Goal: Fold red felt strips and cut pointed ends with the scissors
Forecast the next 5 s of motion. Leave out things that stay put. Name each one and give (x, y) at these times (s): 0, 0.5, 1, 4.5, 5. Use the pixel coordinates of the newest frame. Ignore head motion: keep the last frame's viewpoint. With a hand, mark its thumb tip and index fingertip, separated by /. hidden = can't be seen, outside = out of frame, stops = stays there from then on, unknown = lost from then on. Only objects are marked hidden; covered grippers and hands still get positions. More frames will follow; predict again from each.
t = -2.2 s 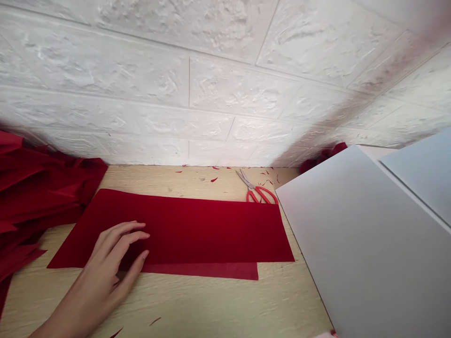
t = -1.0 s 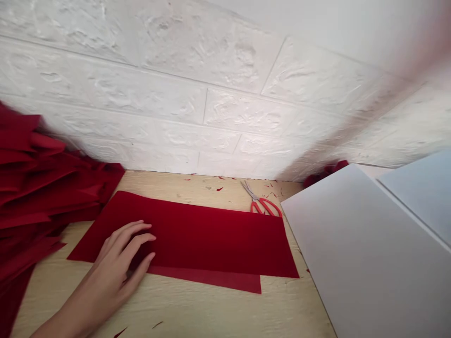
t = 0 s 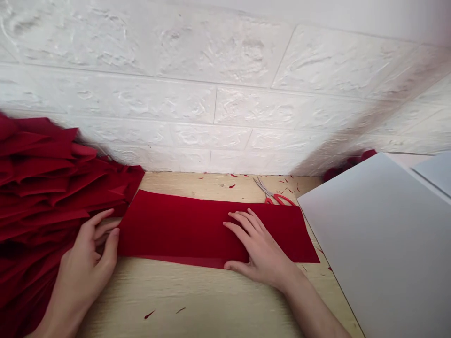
red felt strip: (214, 229) (214, 224) (217, 224) (180, 232) (182, 231)
left hand: (121, 226)/(114, 208) (240, 333)/(242, 276) (234, 300)/(241, 275) unknown
right hand: (224, 259)/(223, 222) (234, 244)/(230, 233) (236, 239)/(227, 234) (246, 237)/(262, 209) (250, 236)/(266, 207)

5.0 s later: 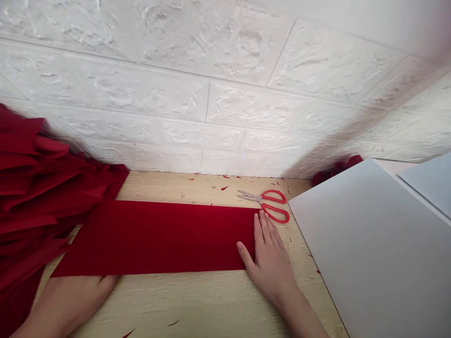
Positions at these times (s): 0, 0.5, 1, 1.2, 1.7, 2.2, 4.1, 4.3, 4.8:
red felt strip: (168, 237) (181, 235) (178, 237) (177, 237) (177, 239) (175, 238) (177, 235) (178, 241) (178, 251)
right hand: (241, 241)/(257, 211) (240, 240)/(254, 211) (240, 239)/(254, 212) (239, 239)/(254, 212) (239, 239)/(254, 214) (239, 240)/(253, 214) (221, 276)/(222, 242) (253, 255)/(235, 246) (261, 249)/(256, 250)

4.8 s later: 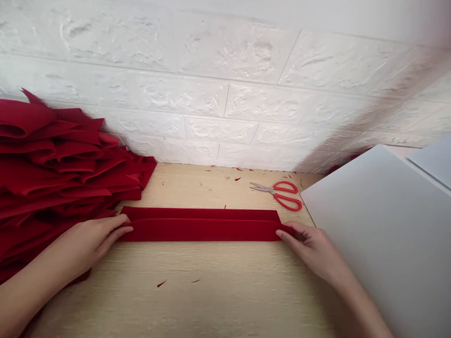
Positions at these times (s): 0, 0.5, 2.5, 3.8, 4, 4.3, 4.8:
red felt strip: (201, 225) (199, 227) (199, 226) (191, 227) (186, 225) (185, 228) (175, 230)
right hand: (274, 229)/(269, 232) (269, 212)/(272, 220) (272, 213)/(276, 224) (280, 216)/(275, 215) (280, 217)/(276, 215) (289, 215)/(287, 211) (267, 198)/(267, 193)

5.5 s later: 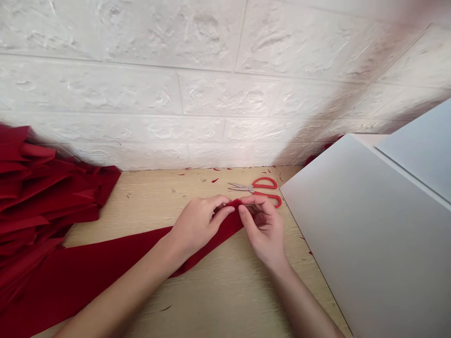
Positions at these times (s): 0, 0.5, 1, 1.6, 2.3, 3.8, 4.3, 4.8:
left hand: (232, 207)/(232, 212) (230, 207)/(233, 212) (231, 205)/(233, 206) (229, 201)/(232, 207) (229, 204)/(230, 212) (229, 206)/(230, 203) stops
right hand: (240, 205)/(242, 203) (238, 209)/(236, 207) (239, 208)/(237, 206) (236, 210)/(235, 203) (235, 209)/(234, 209) (236, 211)/(234, 211) (232, 211)/(231, 213) (232, 213)/(230, 215)

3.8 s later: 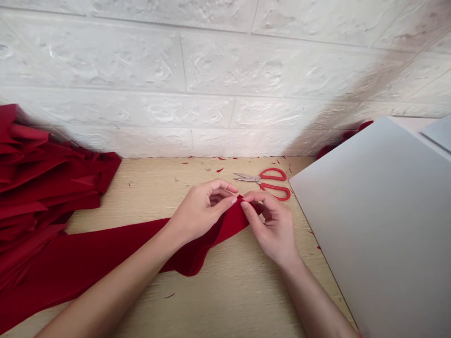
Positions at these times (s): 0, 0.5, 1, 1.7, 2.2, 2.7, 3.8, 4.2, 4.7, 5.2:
red felt strip: (137, 240) (137, 240) (140, 239) (142, 239) (130, 240) (130, 240) (129, 240) (123, 242) stops
left hand: (237, 198)/(238, 194) (233, 201)/(237, 196) (232, 202)/(238, 197) (238, 204)/(241, 199) (224, 188)/(214, 190) (233, 195)/(228, 187) (230, 190)/(232, 196) (228, 190)/(229, 194) (230, 192)/(234, 193) (225, 192)/(228, 197)
right hand: (244, 203)/(242, 203) (240, 203)/(238, 205) (239, 205)/(237, 207) (240, 206)/(239, 208) (242, 203)/(243, 211) (241, 201)/(245, 212) (244, 204)/(248, 207) (244, 204)/(251, 192) (242, 203)/(238, 202) (240, 203)/(238, 198)

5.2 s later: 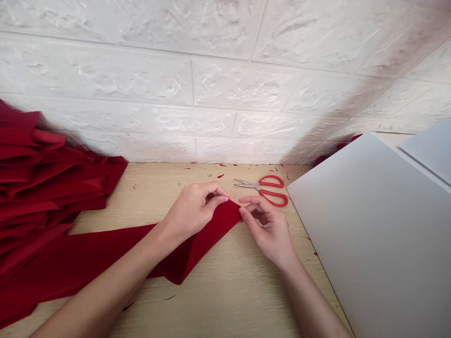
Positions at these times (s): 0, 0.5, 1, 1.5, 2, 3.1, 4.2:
red felt strip: (132, 240) (123, 246) (114, 245) (139, 225) (156, 224) (163, 224) (160, 222)
left hand: (226, 196)/(229, 201) (231, 201)/(233, 211) (227, 229)/(225, 226) unknown
right hand: (240, 207)/(238, 202) (227, 203)/(240, 217) (262, 188)/(267, 209) (260, 186)/(256, 199) (250, 195)/(249, 201) (250, 193)/(251, 201) (273, 186)/(267, 187)

